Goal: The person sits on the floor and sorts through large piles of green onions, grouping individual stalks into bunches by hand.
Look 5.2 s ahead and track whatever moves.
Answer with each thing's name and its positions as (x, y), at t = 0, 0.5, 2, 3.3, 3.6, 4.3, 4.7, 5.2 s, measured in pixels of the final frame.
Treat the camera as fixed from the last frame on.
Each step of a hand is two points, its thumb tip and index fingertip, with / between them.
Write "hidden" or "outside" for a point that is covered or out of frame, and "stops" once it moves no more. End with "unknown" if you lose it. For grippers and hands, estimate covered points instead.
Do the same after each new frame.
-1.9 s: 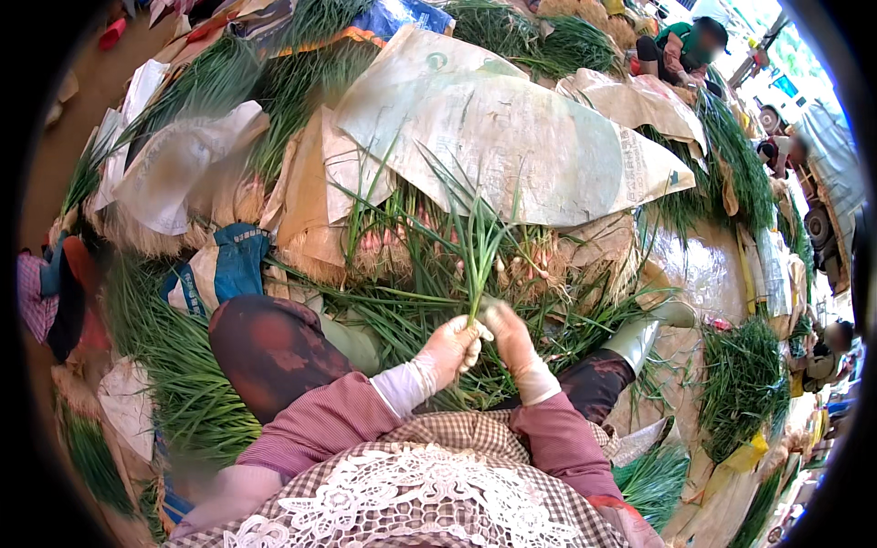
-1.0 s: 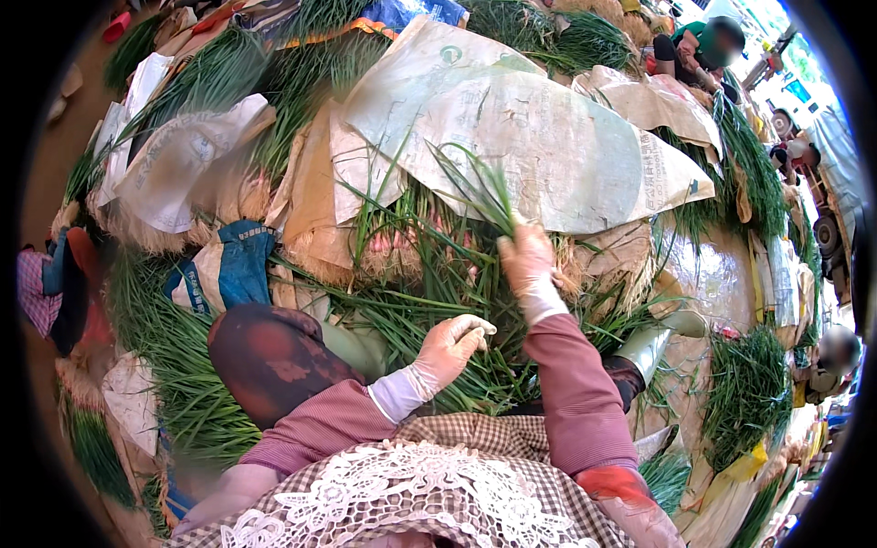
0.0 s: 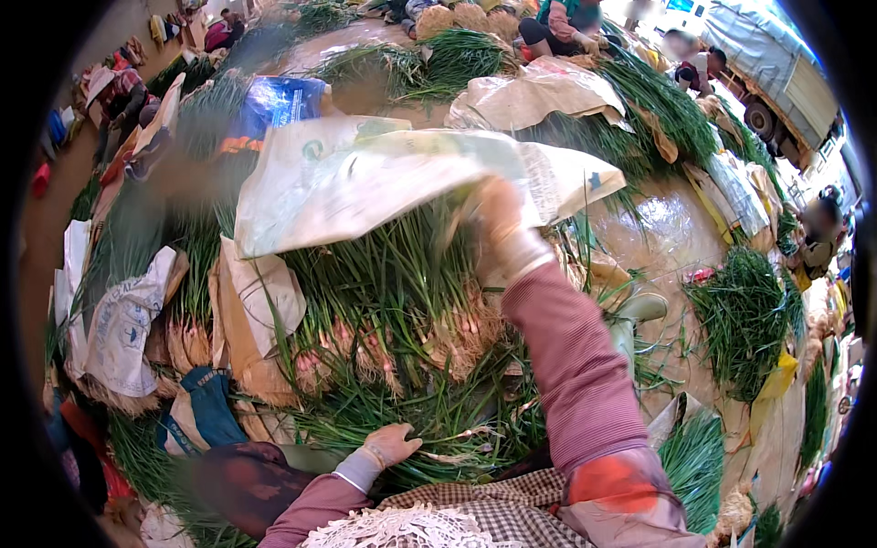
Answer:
large white printed woven sack: (404, 175) (657, 214) (612, 330) stops
bunch of green onions: hidden hidden hidden (408, 369) (402, 356) (399, 386) (274, 361) (320, 357)
left hand: (417, 445)/(404, 431) (422, 441)/(409, 431) (432, 406)/(446, 419) (432, 408)/(452, 418) (409, 401)/(430, 414) (398, 433)/(448, 459) (304, 390)/(342, 382) (369, 379)/(399, 381)
right hand: (466, 193)/(468, 197) (708, 287)/(702, 288) (450, 295)/(466, 293) (444, 367)/(443, 370) (434, 429)/(437, 425) (378, 390)/(372, 400) (456, 297)/(462, 298) (482, 303)/(483, 289)

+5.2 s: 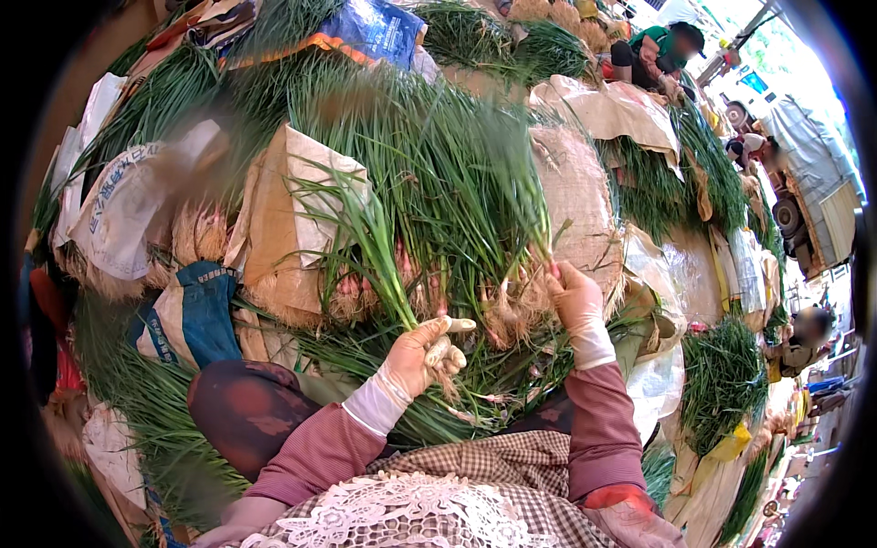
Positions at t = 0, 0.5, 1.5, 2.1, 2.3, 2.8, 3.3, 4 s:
bunch of green onions: (388, 281) (389, 279) (441, 292) (434, 287) (422, 278) (422, 289) (436, 298) (403, 285)
left hand: (438, 318)/(467, 327) (439, 317)/(463, 328) (462, 333)/(477, 353) (441, 329)/(475, 331) (446, 335)/(470, 324) (450, 331)/(464, 333) (464, 356)/(466, 364) (440, 327)/(454, 333)
right hand: (553, 278)/(555, 266) (541, 290)/(538, 285) (456, 337)/(444, 332) (461, 350)/(469, 344) (504, 311)/(503, 311) (466, 361)/(477, 356) (462, 326)/(461, 327) (500, 309)/(499, 309)

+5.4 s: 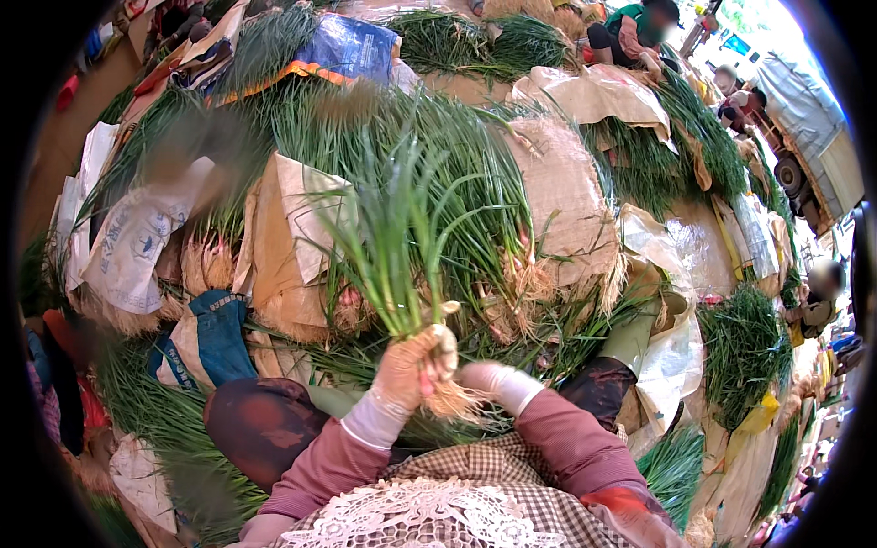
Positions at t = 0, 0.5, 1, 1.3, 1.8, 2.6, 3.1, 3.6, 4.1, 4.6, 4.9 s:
bunch of green onions: (403, 281) (383, 277) (400, 293) (412, 288) (390, 283) (427, 292) (377, 275) (382, 290) (406, 295) (416, 295) (357, 278)
left hand: (434, 331)/(451, 318) (422, 324)/(437, 331) (434, 328)/(444, 342) (427, 323)/(437, 341) (427, 323)/(447, 325) (446, 337)/(458, 345) (409, 313)/(428, 311) (430, 322)/(448, 321) (441, 331)/(451, 341) (442, 334)/(452, 344) (402, 316)/(416, 332)
right hand: (457, 374)/(456, 368) (518, 260)/(520, 267) (468, 324)/(457, 326) (444, 369)/(450, 362) (507, 286)/(511, 281) (456, 308)/(439, 314) (467, 355)/(468, 342) (464, 330)/(466, 326) (458, 313)/(453, 324) (449, 326)/(442, 324) (477, 362)/(471, 350)

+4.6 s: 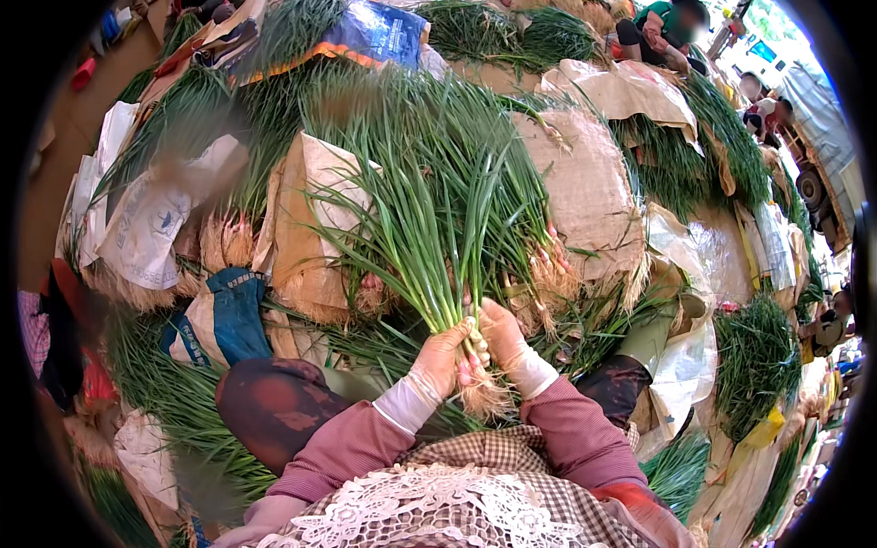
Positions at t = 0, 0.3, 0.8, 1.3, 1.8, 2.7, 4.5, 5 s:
bunch of green onions: (438, 281) (381, 261) (424, 269) (419, 272) (450, 288) (432, 270) (415, 258) (410, 273)
left hand: (463, 322)/(472, 333) (426, 301)/(439, 318) (457, 314)/(483, 308) (455, 314)/(474, 314) (479, 342)/(485, 344) (460, 320)/(475, 328) (438, 311)/(453, 331) (461, 323)/(465, 329)
right hand: (469, 314)/(463, 311) (495, 352)/(489, 339) (577, 214)/(574, 216) (526, 302)/(525, 302) (479, 315)/(477, 316) (471, 320)/(466, 320) (501, 352)/(507, 350) (563, 245)/(557, 233)

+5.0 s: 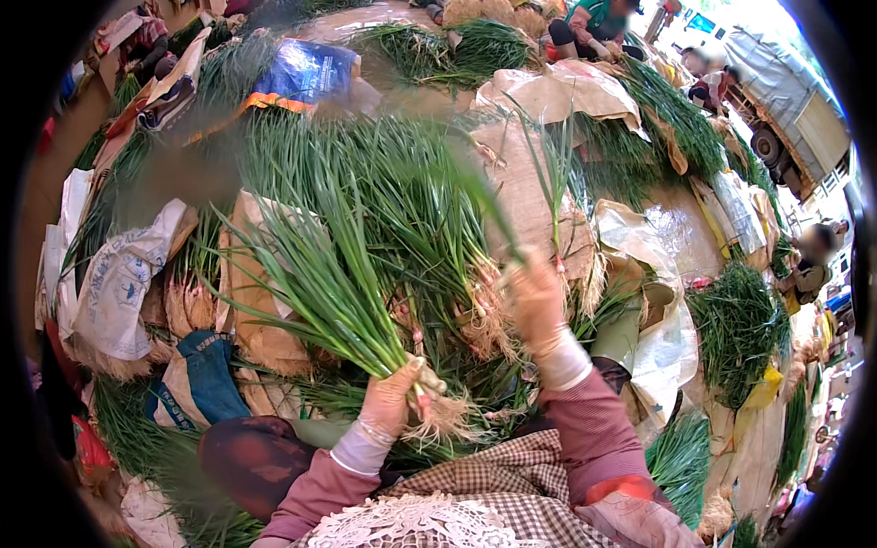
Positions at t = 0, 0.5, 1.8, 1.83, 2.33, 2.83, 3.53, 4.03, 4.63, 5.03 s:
bunch of green onions: (359, 318) (358, 308) (376, 307) (379, 311) (397, 332) (379, 334) (318, 323) (295, 316) (347, 317) (312, 320)
green onion stalk with pink bulb: (504, 230) (552, 169) (578, 213) stops
clump of green onions with tangled roots: hidden hidden hidden hidden hidden hidden hidden hidden (470, 250) (468, 186)
left hand: (416, 361)/(422, 366) (410, 348)/(414, 354) (425, 348)/(444, 341) (429, 349)/(447, 342) (429, 368)/(441, 372) (406, 378)/(429, 397) (382, 367)/(400, 373) (374, 356)/(380, 369) (395, 350)/(409, 354) (369, 352)/(381, 353)
right hand: (509, 266)/(502, 255) (546, 198)/(552, 185) (466, 343)/(473, 336) (462, 356)/(468, 348) (447, 340)/(441, 355) (424, 344)/(417, 361) (422, 371)/(420, 361) (566, 207)/(561, 208) (484, 301)/(507, 259) (490, 212)/(481, 210)

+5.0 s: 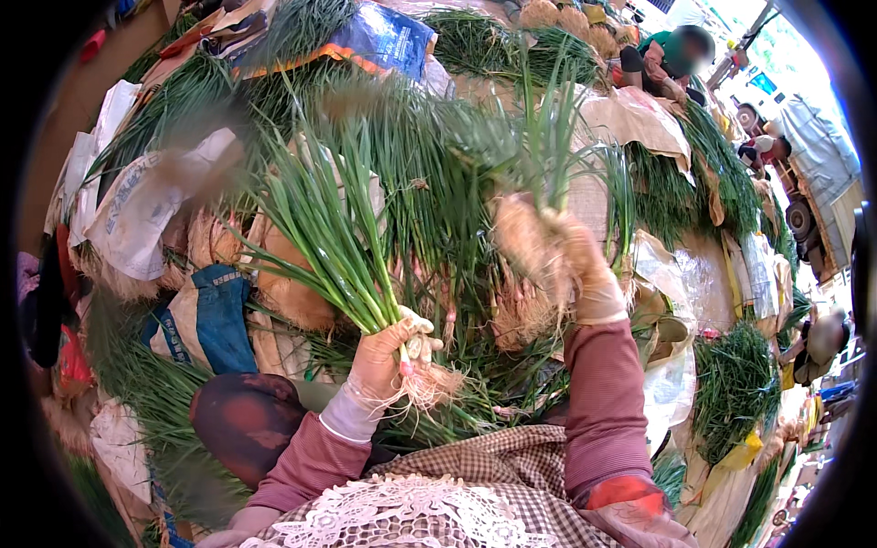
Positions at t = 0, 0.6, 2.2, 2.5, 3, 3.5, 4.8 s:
bunch of green onions: (356, 278) (371, 284) (403, 301) (419, 299) (336, 280) (298, 279) (380, 287)
clump of green onions with tangled roots: (537, 185) (488, 234) (473, 244) stops
left hand: (407, 322)/(419, 325) (412, 324)/(433, 327) (451, 348)/(451, 351) (451, 344)/(461, 344) (383, 314)/(408, 298) (361, 322)/(391, 271) (433, 336)/(435, 320)
right hand: (545, 214)/(536, 210) (530, 232)/(525, 230) (464, 337)/(459, 340) (479, 308)/(468, 303) (473, 297)/(477, 293) (561, 218)/(567, 216) (457, 371)/(465, 370)

